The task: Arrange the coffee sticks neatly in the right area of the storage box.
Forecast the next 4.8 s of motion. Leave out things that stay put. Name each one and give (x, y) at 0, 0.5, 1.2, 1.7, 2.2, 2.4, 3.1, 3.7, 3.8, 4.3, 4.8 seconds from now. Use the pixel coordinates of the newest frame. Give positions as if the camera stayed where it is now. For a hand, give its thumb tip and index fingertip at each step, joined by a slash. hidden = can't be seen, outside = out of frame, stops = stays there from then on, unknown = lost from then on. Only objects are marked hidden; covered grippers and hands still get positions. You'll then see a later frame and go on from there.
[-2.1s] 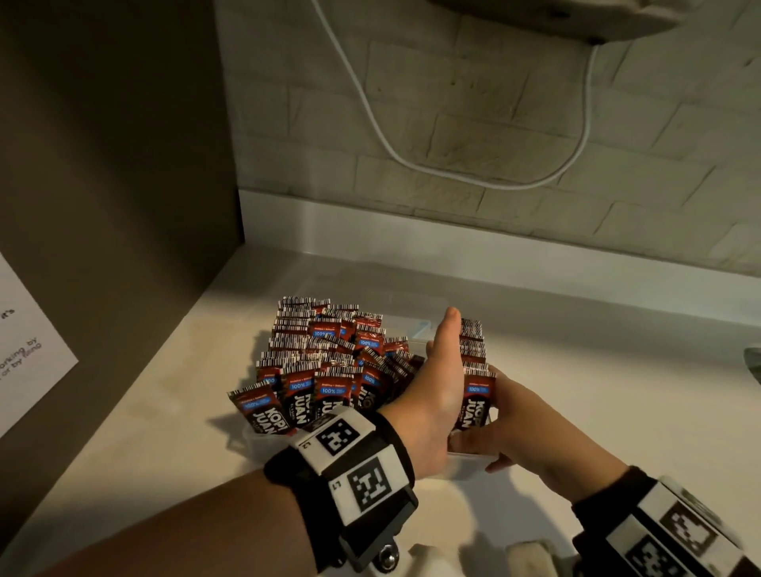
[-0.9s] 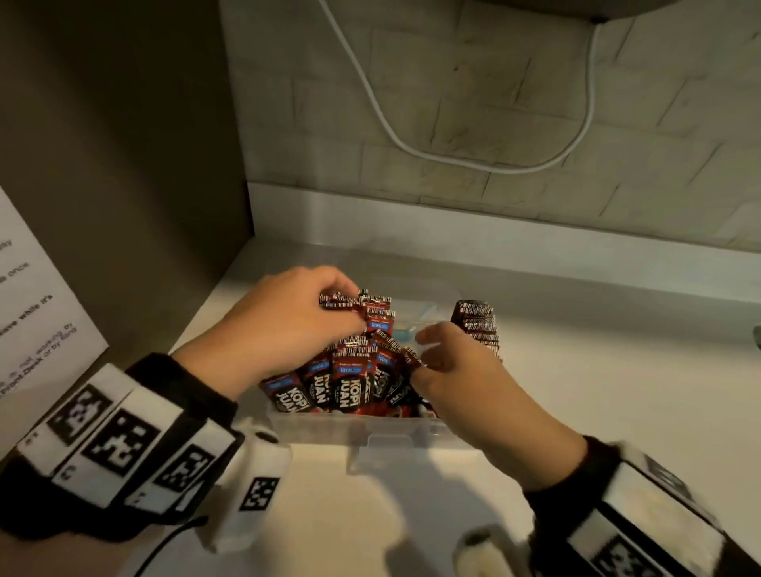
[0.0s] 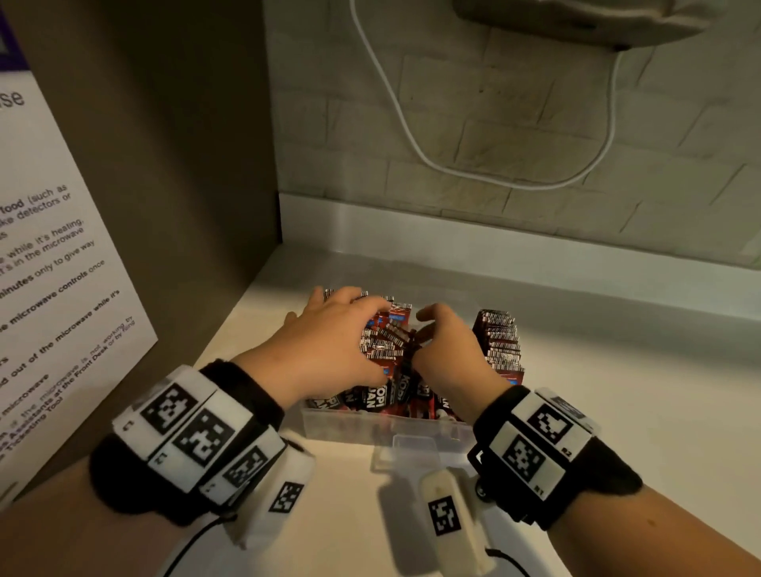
red Kopi Juan coffee stick: hidden hidden hidden hidden hidden hidden (407, 334) (420, 317) (406, 315) hidden hidden
left hand: (389, 375)/(394, 298) (398, 379)/(419, 342) (396, 385)/(410, 349) (392, 380)/(411, 347) (391, 380)/(408, 347) (391, 380)/(408, 346) (391, 380)/(410, 347) (390, 380)/(406, 344) (390, 380)/(409, 347) (406, 298)/(430, 271) (404, 322)/(409, 303)
right hand: (414, 356)/(413, 316) (404, 342)/(405, 310) (400, 368)/(403, 349) (408, 372)/(423, 347) (406, 375)/(419, 351) (404, 368)/(419, 349) (393, 392)/(409, 364) (408, 355)/(405, 345) (404, 355)/(401, 341) (406, 357)/(393, 336) (403, 338)/(389, 329)

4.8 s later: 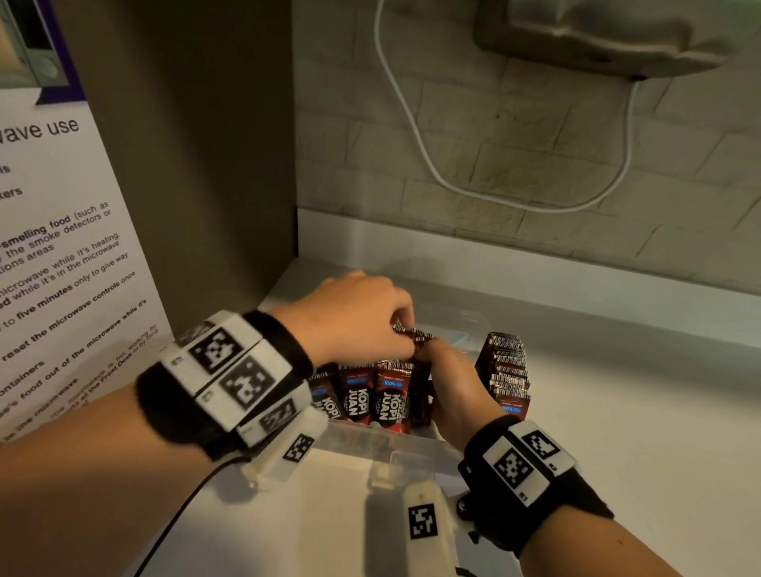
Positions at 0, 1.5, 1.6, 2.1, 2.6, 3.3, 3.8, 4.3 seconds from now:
bunch of red coffee sticks: (416, 363) (417, 379) (417, 380) (423, 404) (431, 347) (440, 376) (440, 370) (446, 361)
left hand: (416, 340)/(421, 321) (400, 355)/(415, 328) (396, 354)/(412, 326) (469, 316)/(457, 277) (461, 328)/(430, 321) (429, 314)/(428, 345) (437, 311)/(463, 355) (441, 308)/(448, 349)
right hand: (414, 356)/(400, 346) (406, 357)/(407, 348) (413, 355)/(414, 346) (415, 352)/(417, 343) (409, 345)/(424, 345) (428, 343)/(429, 341) (426, 384)/(430, 348) (422, 373)/(454, 335)

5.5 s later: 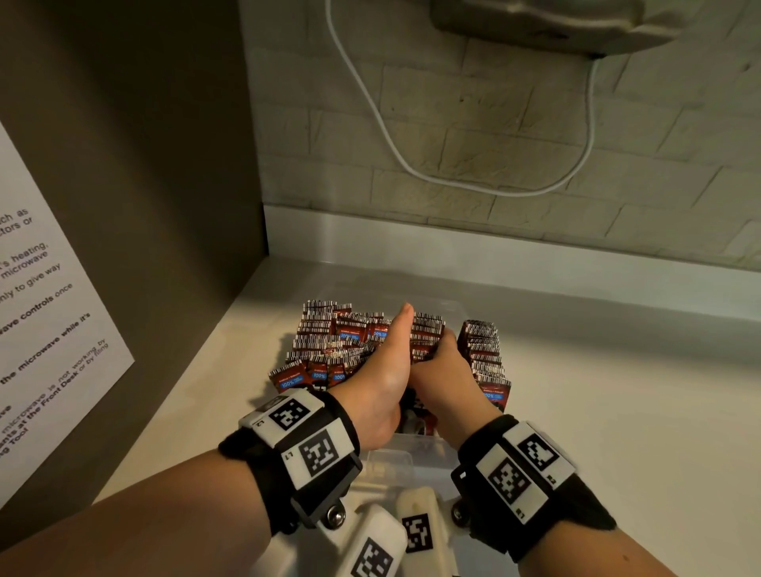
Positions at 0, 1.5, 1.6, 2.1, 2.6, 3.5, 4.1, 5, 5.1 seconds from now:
bunch of red coffee sticks: (424, 355) (415, 370) (415, 371) (409, 365) (417, 342) stops
handful of red coffee sticks: hidden hidden hidden hidden hidden (348, 386) (358, 384) (360, 381) (369, 376)
left hand: (427, 297)/(450, 342) (408, 301)/(430, 351) (405, 305)/(444, 358) (406, 283)/(420, 332) (386, 298)/(395, 304) (306, 393)/(303, 310) (302, 393)/(325, 326) (319, 385)/(341, 326) (323, 384)/(341, 327)
right hand: (395, 363)/(426, 334) (416, 342)/(444, 291) (431, 326)/(444, 276) (394, 353)/(389, 329) (366, 362)/(358, 341) (330, 388)/(345, 341) (334, 375)/(343, 351) (342, 348)/(339, 351) (352, 342)/(345, 345)

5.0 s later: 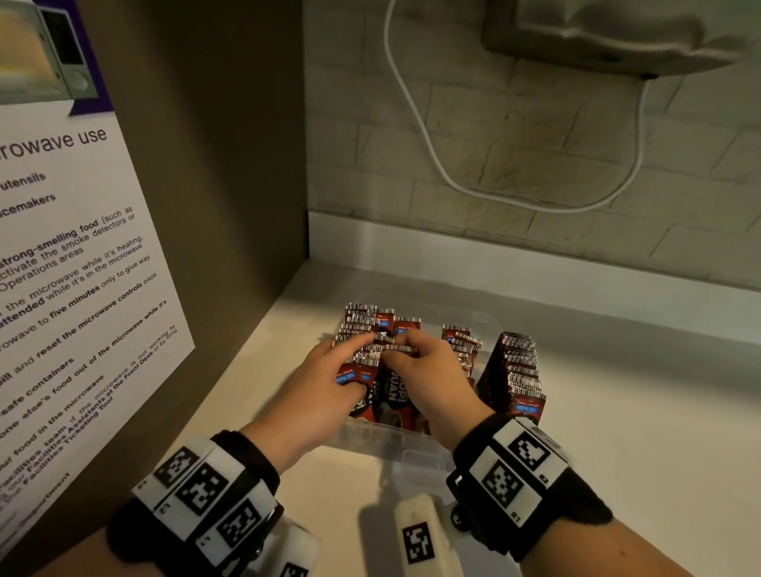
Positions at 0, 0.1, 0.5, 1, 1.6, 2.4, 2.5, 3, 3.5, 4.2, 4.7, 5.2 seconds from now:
handful of red coffee sticks: (397, 383) (405, 379) (405, 361) (480, 283) (476, 305) (495, 303) (488, 309) (428, 340) (419, 345) (419, 343) (421, 348) (419, 353)
red Kopi Juan coffee stick: hidden hidden hidden hidden (452, 424) (452, 424) (452, 424) (452, 424) (437, 421) (421, 417) (458, 397) (449, 394)
left hand: (357, 384)/(381, 329) (361, 383)/(382, 329) (375, 371)/(382, 317) (422, 326)/(426, 322) (454, 315)/(443, 355) (422, 307)/(400, 301) (421, 308)/(399, 303) (435, 370)/(444, 343) (428, 354)/(432, 343) (429, 357)/(431, 348) (424, 361)/(431, 350) (418, 375)/(429, 358)
right hand: (381, 350)/(378, 353) (391, 345)/(384, 347) (414, 317)/(413, 326) (503, 235)/(506, 240) (490, 272)/(487, 278) (520, 265)/(521, 273) (506, 271)/(505, 281) (421, 309)/(422, 317) (424, 409)/(434, 426) (428, 434)/(425, 422) (453, 386)/(444, 360) (465, 384)/(449, 355)

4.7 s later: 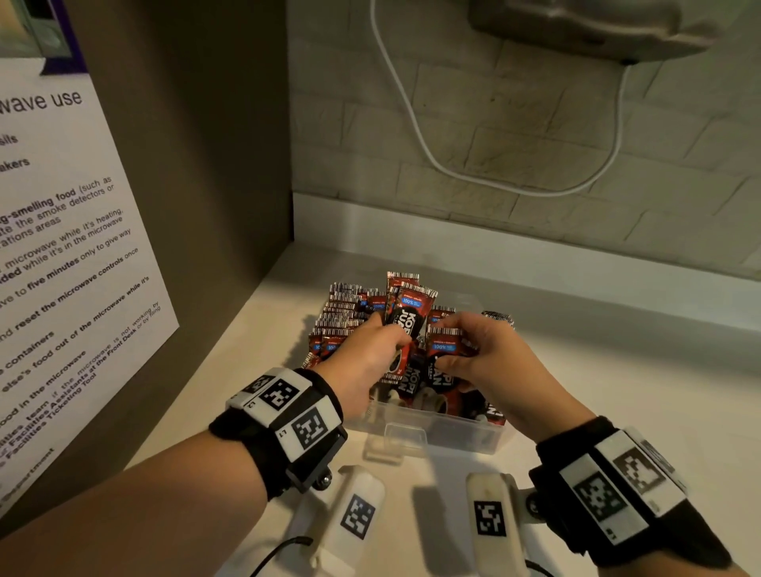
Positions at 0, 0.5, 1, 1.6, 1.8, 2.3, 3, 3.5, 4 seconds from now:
handful of red coffee sticks: (407, 326) (405, 331) (412, 331) (410, 334) (410, 333) (409, 339) (412, 336) (419, 340) (420, 342)
red Kopi Juan coffee stick: (442, 369) (434, 367) (425, 379) (425, 379) (425, 379) (425, 379) hidden hidden hidden
left hand: (409, 338)/(416, 328) (403, 352)/(415, 335) (412, 373)/(425, 344) (413, 369)/(416, 338) (414, 369)/(416, 336) (423, 371)/(422, 354) (426, 359)/(429, 347) (428, 365)/(435, 348) (429, 369)/(433, 354)
right hand: (438, 362)/(429, 337) (449, 360)/(434, 332) (417, 340)/(425, 316) (432, 385)/(443, 400) (438, 376)/(449, 387) (449, 371)/(451, 375) (460, 365)/(448, 371) (456, 360)/(454, 364) (488, 341)/(484, 331)

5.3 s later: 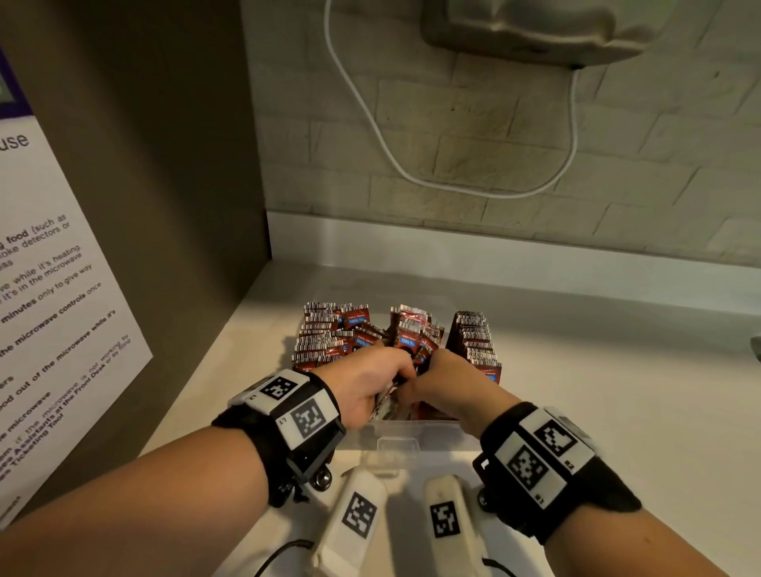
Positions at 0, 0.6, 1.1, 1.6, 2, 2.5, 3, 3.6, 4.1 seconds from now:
bunch of red coffee sticks: (428, 340) (425, 331) (425, 334) (423, 333) (422, 329) stops
handful of red coffee sticks: (407, 351) (407, 355) (410, 359) (412, 360) (416, 361) stops
left hand: (406, 383)/(415, 365) (401, 390)/(412, 371) (407, 392)/(401, 357) (404, 377)/(422, 370) (403, 381)/(425, 370) (394, 385)/(407, 368) (406, 379)/(420, 355) (444, 322)/(440, 354) (414, 301)/(448, 343)
right hand: (401, 404)/(400, 393) (398, 401)/(395, 377) (404, 408)/(399, 379) (411, 399)/(408, 371) (418, 394)/(419, 365) (418, 391)/(417, 359) (418, 390)/(418, 351) (421, 393)/(410, 352) (412, 387)/(423, 299)

